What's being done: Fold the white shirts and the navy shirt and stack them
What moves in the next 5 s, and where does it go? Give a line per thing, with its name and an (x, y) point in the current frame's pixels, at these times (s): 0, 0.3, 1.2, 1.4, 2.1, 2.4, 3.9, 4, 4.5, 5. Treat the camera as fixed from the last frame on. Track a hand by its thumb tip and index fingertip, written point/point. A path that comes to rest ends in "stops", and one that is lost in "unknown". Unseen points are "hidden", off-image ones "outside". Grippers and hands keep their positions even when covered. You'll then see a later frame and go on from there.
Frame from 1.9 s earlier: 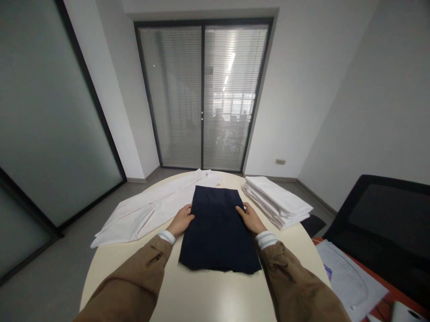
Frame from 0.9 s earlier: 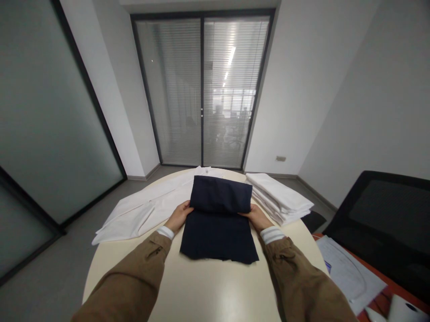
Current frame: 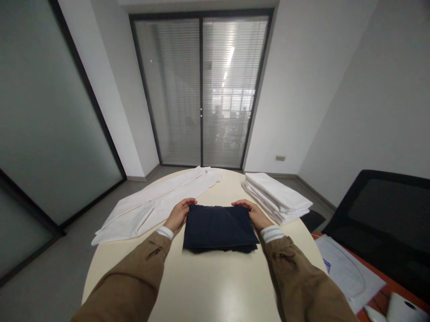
navy shirt: (220, 227) (220, 227) (219, 228) (219, 228) (218, 226) (219, 227) (217, 228) (216, 228) (216, 227) (215, 215)
left hand: (194, 207)/(193, 202) (193, 203)/(194, 203) (196, 204)/(193, 204) (198, 206)/(196, 205) (200, 213)/(199, 206) (201, 216)/(200, 208) (209, 223)/(202, 209) (207, 221)/(199, 208) (204, 216)/(201, 209) (197, 206)/(196, 196)
right hand: (238, 212)/(236, 206) (245, 211)/(236, 206) (243, 213)/(240, 213) (243, 216)/(241, 212) (239, 216)/(237, 210) (239, 222)/(234, 210) (221, 218)/(223, 208) (223, 217)/(225, 208) (230, 210)/(233, 204) (232, 212)/(230, 206)

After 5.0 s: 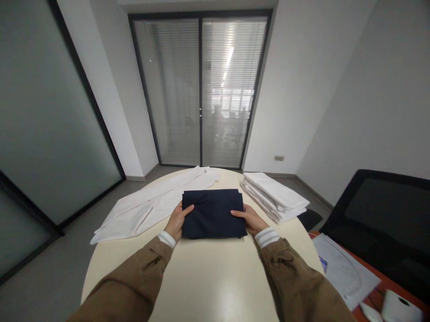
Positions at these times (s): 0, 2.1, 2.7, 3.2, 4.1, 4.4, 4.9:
navy shirt: (213, 214) (267, 180) (266, 178) (273, 182) stops
white shirt: (154, 202) (154, 202) (152, 208) (157, 221) (169, 219) (183, 220) (193, 229)
left hand: (196, 204)/(194, 195) (186, 212)/(188, 204) (188, 214)/(185, 207) (193, 219)/(190, 211) (211, 237)/(203, 232) (225, 272)/(228, 255) outside/(246, 309)
right hand: (230, 211)/(228, 205) (286, 184)/(310, 182) (263, 188)/(265, 180) (212, 218)/(208, 211) (225, 213)/(216, 207) (235, 207)/(227, 204) (225, 211)/(228, 205)

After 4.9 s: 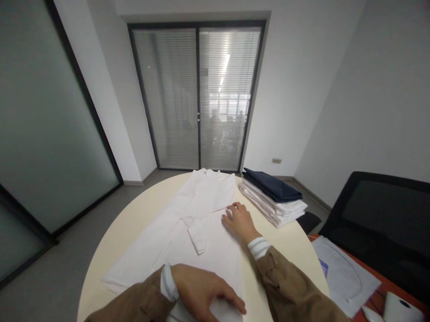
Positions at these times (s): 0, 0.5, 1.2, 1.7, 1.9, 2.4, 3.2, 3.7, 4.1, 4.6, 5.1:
white shirt: (193, 234) (198, 237) (203, 245) (204, 248) (205, 249) (205, 247) (207, 242) stops
left hand: outside/(248, 316) (179, 222)/(179, 214) (154, 228)/(144, 233) (181, 262)/(194, 225) (182, 267)/(194, 232) (184, 246)/(181, 246) (194, 229)/(194, 225) (174, 209)/(176, 211) (201, 237)/(203, 225) (172, 204)/(176, 216) (169, 218)/(165, 218)
right hand: (225, 215)/(227, 209) (210, 230)/(218, 215) (247, 223)/(239, 214) (231, 240)/(229, 230) (252, 225)/(251, 223) (238, 216)/(245, 217) (236, 209)/(242, 212) (238, 210)/(240, 212) stops

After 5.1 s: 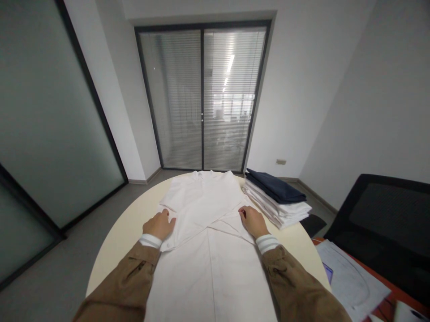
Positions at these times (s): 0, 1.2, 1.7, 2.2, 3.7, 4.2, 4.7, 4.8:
left hand: (172, 216)/(168, 217) (192, 223)/(191, 210) (196, 219)/(195, 210) (177, 215)/(182, 207) (190, 218)/(184, 206) (188, 218)/(182, 207) stops
right hand: (242, 213)/(240, 213) (235, 209)/(239, 203) (229, 200)/(235, 194) (232, 193)/(233, 189) unknown

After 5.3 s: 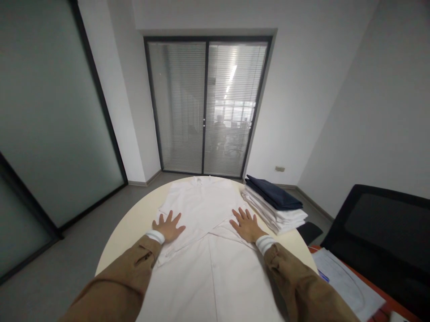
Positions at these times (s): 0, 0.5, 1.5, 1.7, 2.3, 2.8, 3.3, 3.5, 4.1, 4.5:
white shirt: (208, 244) (206, 243) (214, 244) (216, 241) (220, 243) (217, 245) (219, 245) stops
left hand: (185, 227)/(180, 215) (179, 225)/(172, 213) (178, 207)/(181, 194) (189, 206)/(193, 195) (192, 210)/(194, 205) (198, 222)/(197, 211) (199, 224)/(199, 213) (202, 230)/(202, 217) (201, 218)/(206, 217) (206, 215)/(208, 214)
right hand: (231, 220)/(234, 210) (196, 225)/(201, 214) (186, 246)/(183, 231) (187, 242)/(184, 233) (197, 230)/(196, 219) (197, 251)/(201, 220) (210, 275)/(209, 269) (211, 286)/(210, 278) (211, 289)/(210, 281) (215, 290)/(211, 282)

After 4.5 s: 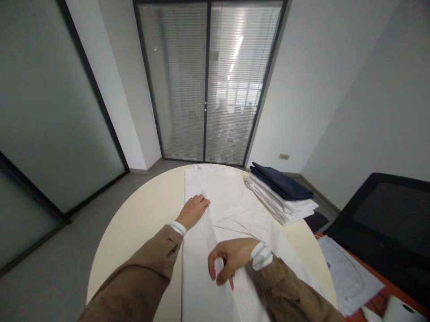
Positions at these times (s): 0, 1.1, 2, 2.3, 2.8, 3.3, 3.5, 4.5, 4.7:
white shirt: (223, 235) (221, 238) (222, 237) (221, 237) (217, 239) (208, 242) stops
left hand: (207, 205)/(210, 204) (215, 236)/(211, 211) (214, 248)/(216, 220) (213, 250)/(218, 223) (211, 249)/(214, 236) (208, 235)/(210, 234) (208, 235)/(210, 234) (210, 238)/(214, 234) (211, 244)/(215, 232)
right hand: (218, 293)/(214, 280) (246, 215)/(248, 212) (258, 215)/(253, 205) (257, 216)/(248, 201) (241, 218)/(231, 202) (213, 235)/(206, 212) (216, 236)/(214, 211) (218, 306)/(201, 276) outside/(200, 311)

